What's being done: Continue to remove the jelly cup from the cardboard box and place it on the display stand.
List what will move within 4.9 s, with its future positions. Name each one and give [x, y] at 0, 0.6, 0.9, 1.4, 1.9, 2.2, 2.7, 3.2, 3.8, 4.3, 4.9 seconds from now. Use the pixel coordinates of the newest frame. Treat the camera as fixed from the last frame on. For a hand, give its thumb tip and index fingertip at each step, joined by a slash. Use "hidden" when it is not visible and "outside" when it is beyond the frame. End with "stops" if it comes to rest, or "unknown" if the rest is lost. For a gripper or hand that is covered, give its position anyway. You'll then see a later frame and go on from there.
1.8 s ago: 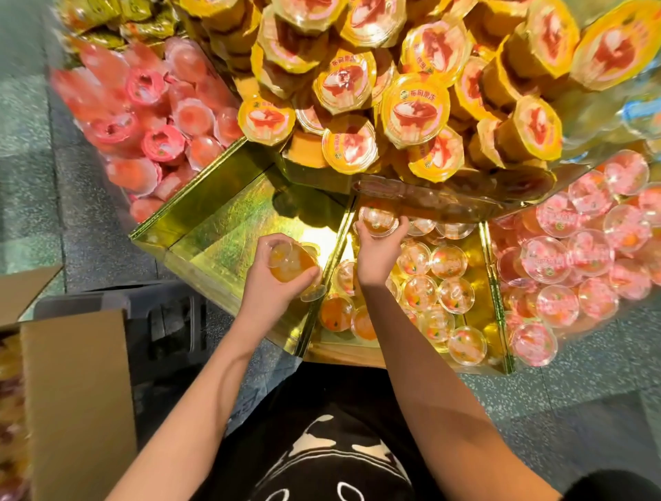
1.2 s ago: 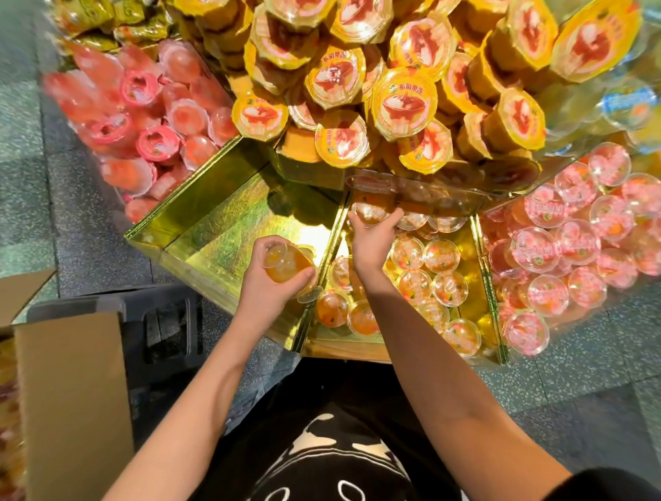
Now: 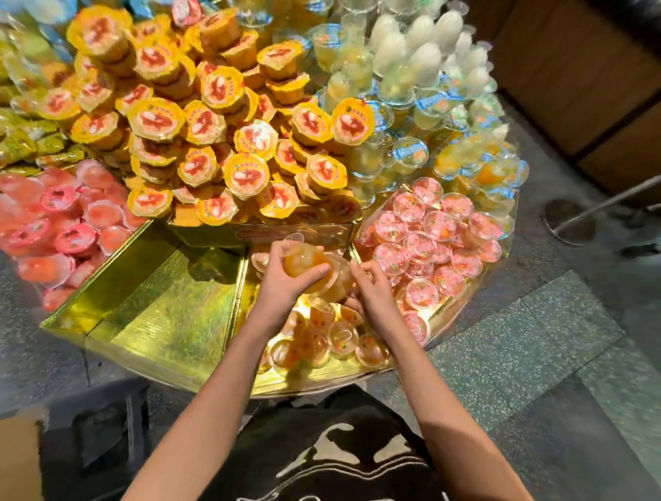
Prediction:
orange jelly cup: [335, 279] [357, 285] [347, 289] [338, 276] [341, 278] [341, 276] [344, 276] [344, 276] [344, 276] [344, 276] hidden
orange jelly cup: [303, 260] [300, 274] [298, 293] [283, 301] [285, 291] [292, 289] [316, 279] [315, 280] [315, 282] [315, 282] hidden
left hand: [327, 272]/[306, 249] [309, 263]/[286, 239] [326, 304]/[284, 260] [305, 311]/[269, 276] [302, 304]/[269, 271] [307, 301]/[277, 264] [327, 292]/[310, 257] [323, 292]/[306, 265] [311, 298]/[287, 275] [204, 348]/[173, 316] outside
right hand: [348, 265]/[352, 276] [344, 295]/[366, 260] [335, 306]/[352, 271] [333, 289]/[341, 260] [338, 286]/[344, 265] [339, 285]/[341, 266] [358, 298]/[354, 280] [359, 299]/[354, 281] [349, 304]/[350, 276] [249, 328]/[258, 293] outside

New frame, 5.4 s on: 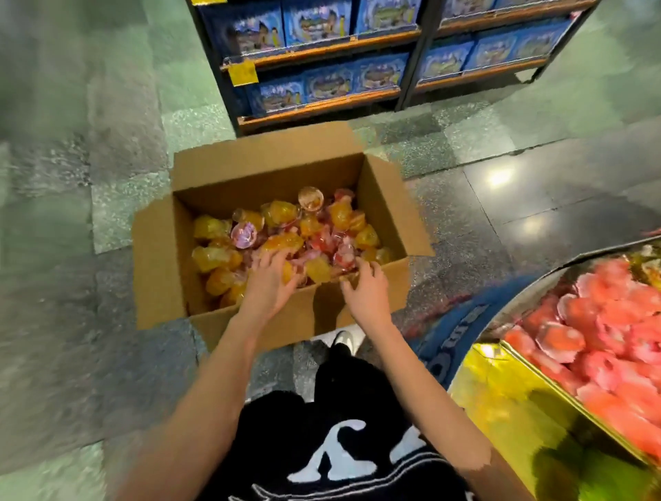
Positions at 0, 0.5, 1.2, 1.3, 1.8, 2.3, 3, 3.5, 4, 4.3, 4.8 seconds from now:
orange jelly cup: hidden [279, 257] [271, 261] [272, 262] [272, 270] [275, 267] [299, 204] [342, 176] [346, 205] [395, 306] outside
orange jelly cup: hidden [259, 267] [256, 276] [257, 277] [258, 281] [258, 277] [276, 207] [305, 178] [319, 187] [367, 253] [514, 439]
orange jelly cup: hidden [246, 279] [245, 287] [247, 288] [249, 289] [252, 290] [263, 222] [288, 205] [289, 223] [324, 283] [447, 458]
left hand: [298, 269]/[287, 245] [258, 286]/[244, 268] [251, 290]/[249, 269] [254, 290]/[251, 271] [252, 277]/[254, 270] [249, 273]/[251, 263] [275, 211]/[271, 188] [296, 182]/[296, 154] [311, 188]/[318, 166] [356, 251]/[368, 230] [508, 449]/[538, 432]
right hand: [344, 277]/[359, 256] [308, 267]/[314, 252] [268, 272]/[261, 255] [270, 275]/[261, 259] [265, 270]/[260, 264] [268, 262]/[266, 261] [300, 189]/[296, 186] [343, 154]/[336, 147] [370, 176]/[380, 159] [437, 273]/[439, 259] outside

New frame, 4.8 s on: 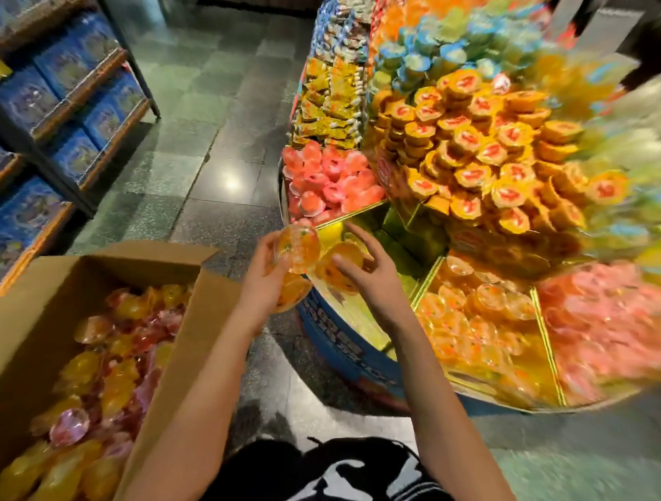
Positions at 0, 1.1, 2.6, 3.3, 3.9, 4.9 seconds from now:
orange jelly cup: [342, 265] [514, 303] [463, 287] [464, 287] hidden [466, 287]
orange jelly cup: [297, 248] [485, 273] [431, 240] [439, 253] [487, 263] [531, 334]
orange jelly cup: [289, 290] [469, 301] [427, 264] [430, 276] [461, 275] [489, 291]
left hand: [296, 252]/[292, 232] [476, 274]/[475, 259] [424, 243]/[425, 231] [433, 253]/[433, 243] [482, 259]/[487, 248] [494, 296]/[497, 283]
right hand: [337, 260]/[348, 229] [517, 298]/[522, 281] [450, 291]/[468, 284] [454, 296]/[470, 282] [486, 280]/[492, 247] [516, 338]/[541, 328]

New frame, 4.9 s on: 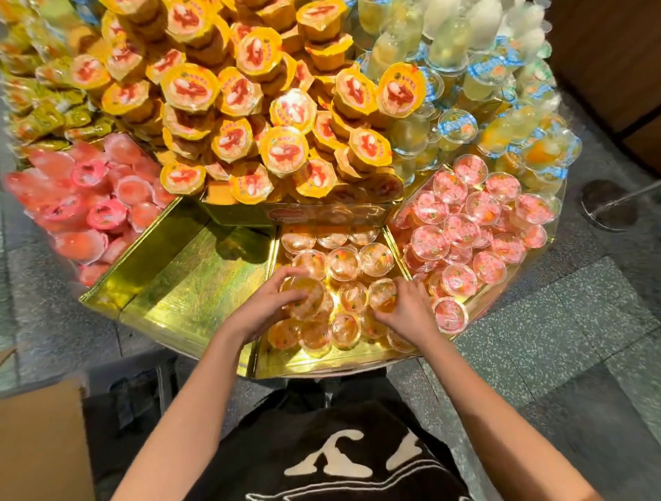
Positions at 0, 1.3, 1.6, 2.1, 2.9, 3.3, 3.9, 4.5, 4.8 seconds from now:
orange jelly cup: [384, 295] [392, 289] [388, 290] [389, 290] [395, 290] [405, 293] [393, 322] hidden hidden
orange jelly cup: [303, 296] [350, 301] [354, 300] [355, 296] [357, 295] [359, 296] [359, 296] hidden hidden
left hand: [312, 297]/[314, 276] [350, 297]/[340, 279] [349, 294]/[348, 283] [361, 301]/[341, 289] [362, 301]/[333, 292] [342, 314]/[316, 306] [171, 421]/[135, 406] outside outside
right hand: [368, 310]/[396, 279] [404, 299]/[411, 272] [390, 304]/[388, 277] [385, 304]/[391, 271] [388, 305]/[394, 275] [388, 304]/[394, 275] [230, 398]/[234, 352] outside outside

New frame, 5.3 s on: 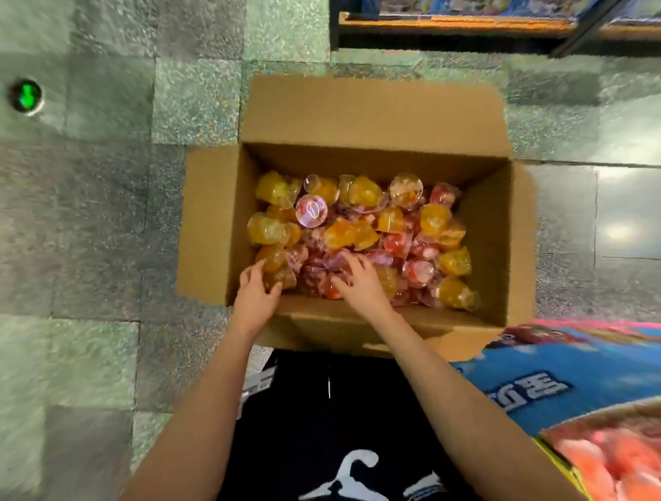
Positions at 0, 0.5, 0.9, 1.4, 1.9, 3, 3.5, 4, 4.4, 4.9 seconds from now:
yellow jelly cup: [268, 230] [268, 230] [268, 230] [267, 233] [267, 237] [357, 205] [451, 429] outside outside outside
orange jelly cup: [272, 258] [272, 258] [272, 258] [277, 266] [281, 267] [367, 245] [431, 467] outside outside outside
orange jelly cup: [282, 278] [282, 278] [282, 278] [282, 284] [288, 281] [363, 278] outside outside outside outside
left hand: [281, 283]/[263, 259] [280, 264]/[261, 246] [262, 225]/[268, 238] [270, 238]/[274, 242] [266, 231]/[271, 244] [357, 210]/[350, 210] unknown
right hand: [327, 276]/[337, 250] [288, 277]/[289, 250] [283, 282]/[290, 248] [285, 277]/[295, 275] [290, 245]/[299, 264] [387, 237]/[375, 234] unknown

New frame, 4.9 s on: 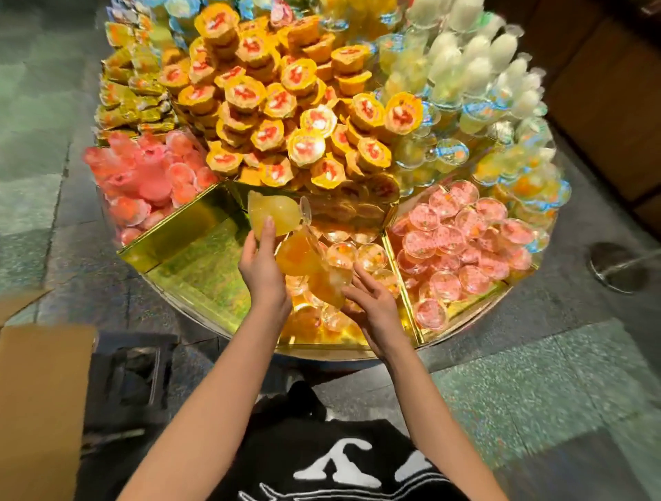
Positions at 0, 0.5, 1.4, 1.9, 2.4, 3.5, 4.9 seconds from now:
yellow jelly cup: [275, 215] [247, 205] [232, 204] [243, 211] [288, 238] [276, 264] [274, 258]
orange jelly cup: [299, 253] [261, 248] [247, 247] [256, 255] [277, 290] [234, 285] [239, 271]
orange jelly cup: [332, 285] [316, 283] [316, 283] [315, 279] hidden hidden [314, 277]
left hand: [275, 214]/[268, 221] [247, 215]/[238, 210] [237, 217]/[225, 210] [250, 226]/[239, 217] [296, 268]/[298, 239] [222, 255]/[232, 263] [244, 257]/[243, 251]
right hand: [339, 292]/[351, 267] [306, 293]/[320, 259] [308, 286]/[321, 260] [310, 283]/[327, 261] [293, 258]/[296, 224] [277, 286]/[287, 263] [313, 266]/[325, 253]

